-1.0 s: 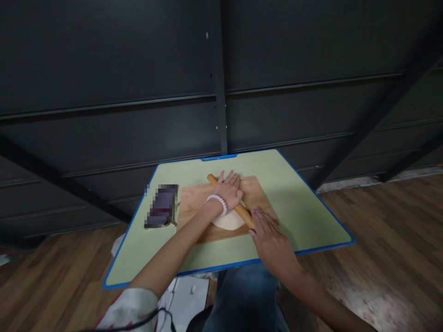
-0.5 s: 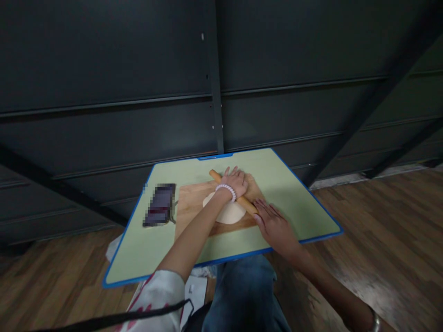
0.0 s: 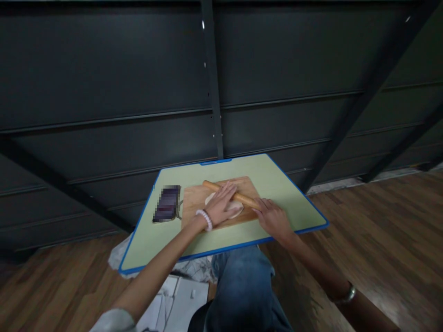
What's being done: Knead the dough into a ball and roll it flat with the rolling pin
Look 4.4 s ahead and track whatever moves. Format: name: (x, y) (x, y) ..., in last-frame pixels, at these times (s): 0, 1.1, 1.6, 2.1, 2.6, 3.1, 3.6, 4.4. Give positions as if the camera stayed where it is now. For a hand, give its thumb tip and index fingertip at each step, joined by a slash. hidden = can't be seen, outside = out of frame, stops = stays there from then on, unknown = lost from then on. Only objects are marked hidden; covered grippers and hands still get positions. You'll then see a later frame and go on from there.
wooden rolling pin: (234, 195) (261, 186) (255, 186) (240, 189) (220, 204) (219, 201) (219, 194) (219, 196)
flattened white dough: (224, 206) (224, 186) (216, 199) (220, 203) stops
left hand: (238, 210)/(237, 189) (219, 178)/(222, 180) (211, 201)/(212, 191) (202, 189)/(204, 183) (211, 201)/(212, 194) (218, 200)/(218, 189) (219, 191)/(218, 182) (219, 193)/(217, 183)
right hand: (255, 209)/(254, 200) (280, 215)/(277, 207) (274, 211)/(272, 205) (264, 208)/(262, 199) (244, 210)/(240, 202) (237, 203)/(236, 191) (235, 180)/(232, 177) (239, 187)/(238, 180)

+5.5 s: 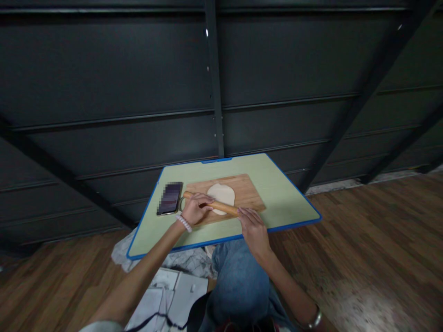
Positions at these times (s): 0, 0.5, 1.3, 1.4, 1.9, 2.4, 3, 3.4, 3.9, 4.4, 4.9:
wooden rolling pin: (217, 206) (215, 208) (214, 220) (212, 216) (210, 207) (206, 199) (210, 208) (214, 210) (214, 203) (216, 195) (218, 187)
left hand: (214, 206)/(215, 204) (213, 210)/(214, 207) (215, 227)/(218, 218) (212, 226)/(215, 212) (215, 215)/(203, 200) (201, 198)/(196, 186) (210, 218)/(208, 201) (213, 225)/(215, 207) (214, 199)/(209, 187) (217, 183)/(214, 178) (220, 169)/(215, 175)
right hand: (243, 220)/(235, 212) (242, 214)/(236, 208) (234, 203)/(227, 200) (231, 202)/(223, 197) (214, 195)/(211, 186) (201, 184)/(202, 178) (217, 196)/(214, 188) (229, 212)/(225, 201) (227, 205)/(226, 193) (226, 193)/(226, 182) (224, 189)/(224, 180)

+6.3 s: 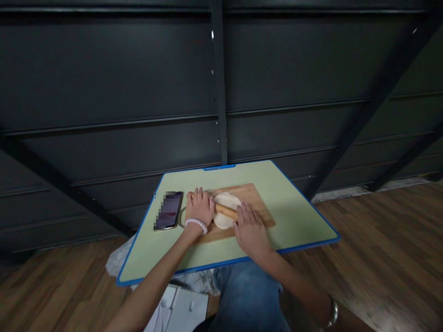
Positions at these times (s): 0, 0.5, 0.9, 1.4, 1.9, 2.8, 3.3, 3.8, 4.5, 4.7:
wooden rolling pin: (223, 210) (224, 212) (231, 206) (241, 203) (237, 203) (228, 202) (229, 194) (228, 192) (228, 203) (227, 206)
left hand: (211, 200)/(206, 194) (220, 199)/(216, 187) (231, 192)/(235, 185) (252, 185)/(252, 183) (241, 190)/(245, 187) (225, 200)/(223, 189) (228, 183)/(223, 177) (225, 178)/(221, 174) (225, 200)/(222, 190) (226, 210)/(222, 194)
right hand: (236, 222)/(238, 207) (229, 241)/(233, 219) (241, 225)/(244, 211) (252, 219)/(249, 207) (254, 224)/(245, 207) (247, 205)/(246, 194) (244, 184)/(243, 182) (242, 179)/(242, 179) (247, 208)/(246, 198) (250, 219)/(246, 206)

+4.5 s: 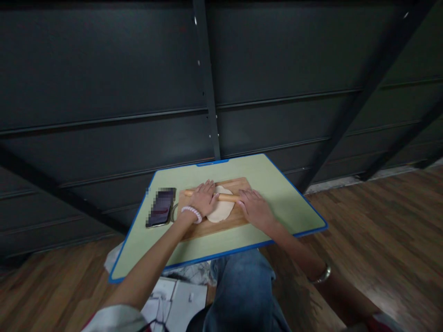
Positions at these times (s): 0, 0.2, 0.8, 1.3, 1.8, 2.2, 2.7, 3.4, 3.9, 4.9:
wooden rolling pin: (220, 197) (219, 200) (219, 201) (227, 177) (231, 174) (233, 173) (235, 173) (230, 173) (224, 181) (213, 197)
flattened white dough: (219, 205) (219, 205) (219, 205) (219, 202) (219, 202) (218, 195) (218, 191) (210, 206) stops
left hand: (217, 195)/(215, 185) (218, 204)/(215, 189) (208, 227)/(216, 221) (229, 219)/(232, 203) (230, 218)/(228, 199) (216, 205)/(218, 202) (213, 192)/(215, 191) (203, 202)/(206, 198) (178, 193)/(181, 183) (198, 204)/(187, 196)
right hand: (239, 202)/(238, 192) (242, 212)/(238, 200) (238, 208)/(238, 204) (235, 186)/(235, 194) (239, 186)/(238, 192) (240, 186)/(239, 193) (242, 184)/(240, 192) (240, 187)/(239, 193) unknown

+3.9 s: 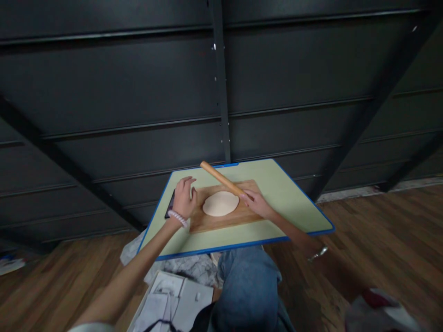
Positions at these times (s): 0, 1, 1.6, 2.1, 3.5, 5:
wooden rolling pin: (235, 182) (224, 196) (220, 191) (222, 196) (215, 195) (222, 198)
left hand: (194, 190)/(197, 181) (210, 201)/(200, 195) (205, 188)/(202, 181) (209, 199)/(206, 191) (198, 207)/(195, 200) (210, 213)/(198, 201)

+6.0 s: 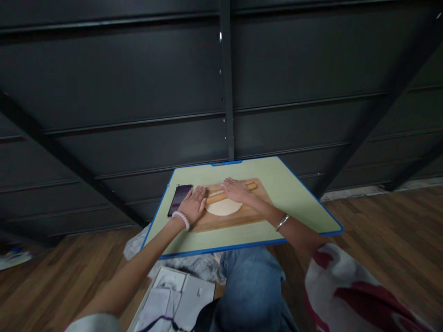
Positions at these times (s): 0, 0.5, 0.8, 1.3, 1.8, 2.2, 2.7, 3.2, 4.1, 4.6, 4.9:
wooden rolling pin: (226, 195) (229, 207) (229, 208) (228, 202) (228, 193) (228, 188) (226, 196) (228, 203) (228, 209) (229, 208) (230, 212)
left hand: (205, 199)/(206, 190) (219, 219)/(215, 203) (226, 221)/(218, 201) (226, 207)/(220, 191) (224, 186)/(222, 179) (220, 175)/(218, 169) (217, 189)/(217, 182) (216, 203)/(218, 193) (217, 213)/(219, 208) (212, 212)/(210, 211) (213, 217)/(211, 216)
right hand: (221, 186)/(222, 184) (245, 208)/(237, 201) (248, 211)/(239, 202) (233, 202)/(235, 189) (231, 184)/(231, 180) (230, 178)/(229, 176) (233, 190)/(233, 184) (238, 203)/(232, 199) (237, 210)/(237, 208) (241, 208)/(243, 205) (243, 213)/(246, 208)

